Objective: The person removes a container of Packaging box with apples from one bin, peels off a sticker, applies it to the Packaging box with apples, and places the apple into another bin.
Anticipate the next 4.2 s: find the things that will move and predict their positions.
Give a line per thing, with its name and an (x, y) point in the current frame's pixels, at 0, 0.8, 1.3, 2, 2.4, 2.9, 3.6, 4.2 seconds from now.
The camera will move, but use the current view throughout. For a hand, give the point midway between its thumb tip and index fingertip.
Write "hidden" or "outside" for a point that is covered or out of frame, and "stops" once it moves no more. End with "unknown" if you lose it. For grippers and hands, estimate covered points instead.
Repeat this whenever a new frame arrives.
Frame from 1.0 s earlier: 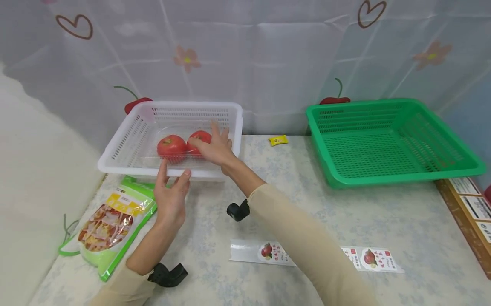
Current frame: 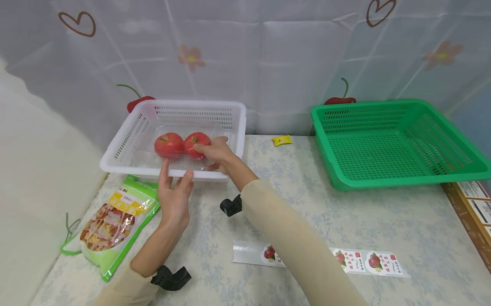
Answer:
clear plastic box with two apples: (181, 145) (178, 146) (177, 141) (188, 127) (205, 126) (226, 140) (281, 170) (291, 200)
right hand: (210, 143) (207, 144) (207, 139) (223, 124) (246, 124) (276, 140) (334, 170) (344, 196)

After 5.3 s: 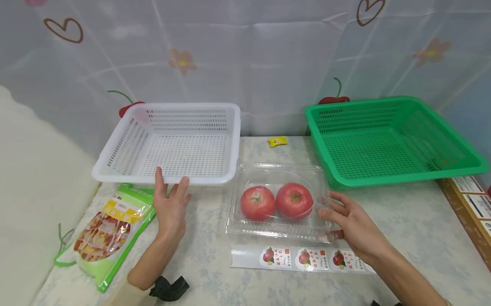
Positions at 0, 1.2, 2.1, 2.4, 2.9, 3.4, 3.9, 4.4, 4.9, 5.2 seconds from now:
clear plastic box with two apples: (278, 200) (281, 189) stops
left hand: (172, 172) (174, 171) (203, 204) (224, 219) (252, 247) (255, 252) stops
right hand: (326, 198) (334, 191) (315, 246) (288, 259) (274, 254) (268, 253) (267, 255) (267, 256) (267, 257) (273, 256)

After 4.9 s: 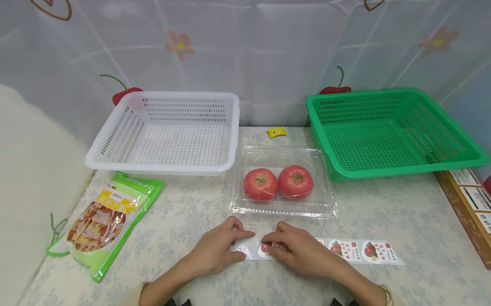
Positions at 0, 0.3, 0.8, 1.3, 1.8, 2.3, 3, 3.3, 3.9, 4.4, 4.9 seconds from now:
apple label sticker: (268, 248) (272, 249) (272, 246) (271, 250) (276, 254) (287, 256) (297, 255) (287, 248) (287, 185) (280, 178) (279, 177)
left hand: (253, 246) (253, 246) (252, 247) (252, 247) (252, 247) (252, 247) (252, 247) (252, 247) (239, 213) (243, 193) (244, 193)
right hand: (265, 249) (271, 248) (270, 247) (278, 246) (286, 251) (294, 255) (301, 251) (296, 245) (295, 183) (286, 178) (285, 180)

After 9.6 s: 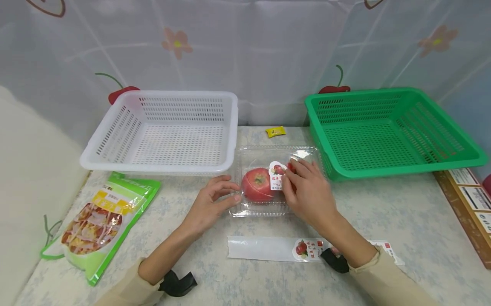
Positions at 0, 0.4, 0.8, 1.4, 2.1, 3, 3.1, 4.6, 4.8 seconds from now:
right hand: (286, 174) (282, 171) (283, 178) (273, 186) (275, 195) (275, 193) (274, 194) (272, 172) (274, 172)

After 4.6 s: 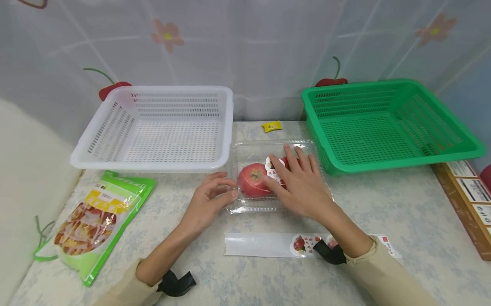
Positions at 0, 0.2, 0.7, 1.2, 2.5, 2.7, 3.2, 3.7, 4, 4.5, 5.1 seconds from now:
clear plastic box with two apples: (276, 176) (276, 176) (276, 176) (276, 176) (276, 176) (276, 176) (276, 176) (276, 176) (279, 175) (280, 187) (283, 204)
apple label sticker: (273, 171) (273, 171) (273, 171) (273, 171) (273, 171) (273, 171) (273, 171) (273, 171) (278, 169) (279, 180) (281, 196)
left hand: (239, 191) (238, 191) (238, 192) (239, 191) (238, 191) (239, 192) (239, 183) (241, 176) (248, 174) (245, 183) (238, 198)
right hand: (269, 168) (271, 169) (279, 170) (283, 173) (285, 176) (290, 176) (395, 154) (409, 151) stops

